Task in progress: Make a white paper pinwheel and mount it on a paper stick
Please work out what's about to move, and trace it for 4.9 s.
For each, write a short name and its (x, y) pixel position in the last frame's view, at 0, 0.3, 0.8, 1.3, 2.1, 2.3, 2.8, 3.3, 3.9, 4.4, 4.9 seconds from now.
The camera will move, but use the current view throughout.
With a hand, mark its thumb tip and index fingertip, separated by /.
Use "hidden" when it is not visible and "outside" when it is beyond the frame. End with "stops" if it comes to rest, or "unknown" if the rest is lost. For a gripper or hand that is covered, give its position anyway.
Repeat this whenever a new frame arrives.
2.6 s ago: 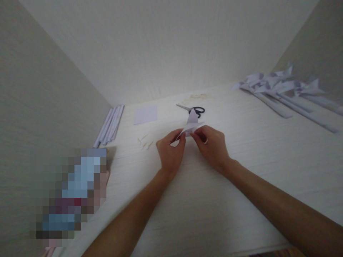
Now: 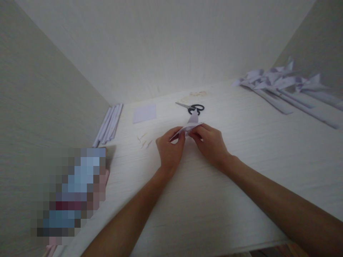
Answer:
left hand: (185, 132)/(186, 128) (184, 131)/(185, 127) (185, 132)/(185, 127) (185, 132)/(187, 128) (186, 134)/(187, 126) (186, 133)/(187, 127) (188, 133)/(187, 126) (182, 133)/(176, 129) (181, 132)/(170, 129) (179, 126)/(175, 131) (181, 126)/(177, 132)

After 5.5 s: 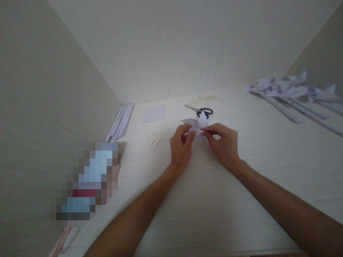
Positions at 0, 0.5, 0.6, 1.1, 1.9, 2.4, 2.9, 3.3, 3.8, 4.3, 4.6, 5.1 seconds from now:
left hand: (195, 130)/(193, 127) (202, 135)/(198, 125) (201, 134)/(197, 125) (193, 131)/(192, 125) (190, 131)/(188, 126) (191, 132)/(189, 125) (192, 130)/(194, 122) (194, 131)/(194, 122) (191, 130)/(191, 124) (190, 129)/(188, 124) (192, 129)/(191, 128) (193, 127)/(191, 131)

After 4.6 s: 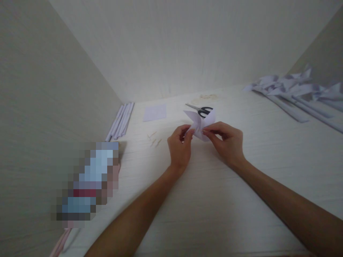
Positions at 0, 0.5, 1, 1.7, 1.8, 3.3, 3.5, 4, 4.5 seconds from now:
left hand: (193, 128)/(193, 127) (195, 126)/(192, 130) (201, 133)/(193, 132) (200, 133)/(194, 126) (201, 134)/(194, 125) (195, 131)/(193, 123) (196, 131)/(195, 123) (193, 128)/(191, 123) (196, 128)/(200, 128)

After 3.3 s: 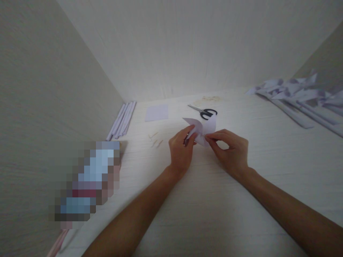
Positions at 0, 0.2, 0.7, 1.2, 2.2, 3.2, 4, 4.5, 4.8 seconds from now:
left hand: (198, 134)/(196, 125) (198, 134)/(198, 126) (196, 130)/(194, 126) (198, 130)/(203, 131) (196, 129)/(201, 130) (197, 131)/(201, 128) (199, 132)/(202, 128) (199, 132)/(202, 128) (198, 132)/(199, 126)

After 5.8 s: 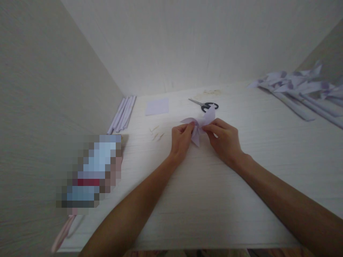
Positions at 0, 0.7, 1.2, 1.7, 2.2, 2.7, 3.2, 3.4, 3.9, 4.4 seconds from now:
left hand: (195, 123)/(196, 132) (195, 123)/(194, 134) (199, 128)/(203, 125) (199, 130)/(204, 126) (199, 130)/(206, 125) (198, 130)/(204, 128) (197, 129)/(200, 131) (197, 129)/(200, 130) (198, 130)/(201, 130) (198, 130)/(204, 129)

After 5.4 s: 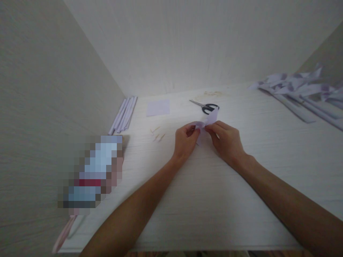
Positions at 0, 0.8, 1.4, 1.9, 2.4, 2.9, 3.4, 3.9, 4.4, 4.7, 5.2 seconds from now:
left hand: (201, 129)/(204, 124) (195, 124)/(197, 137) (197, 125)/(202, 129) (200, 126)/(206, 126) (201, 132)/(206, 125) (198, 131)/(205, 130) (200, 128)/(201, 125) (196, 126)/(199, 135) (199, 126)/(200, 135) (197, 125)/(196, 135) (199, 127)/(198, 136)
right hand: (209, 130)/(203, 131) (208, 130)/(205, 132) (207, 130)/(206, 132) (209, 128)/(210, 132) (211, 127)/(207, 126) (208, 128)/(204, 130) (207, 128)/(206, 127) (205, 128)/(206, 128) (207, 128)/(207, 134) (206, 129)/(206, 128) (204, 130)/(205, 133)

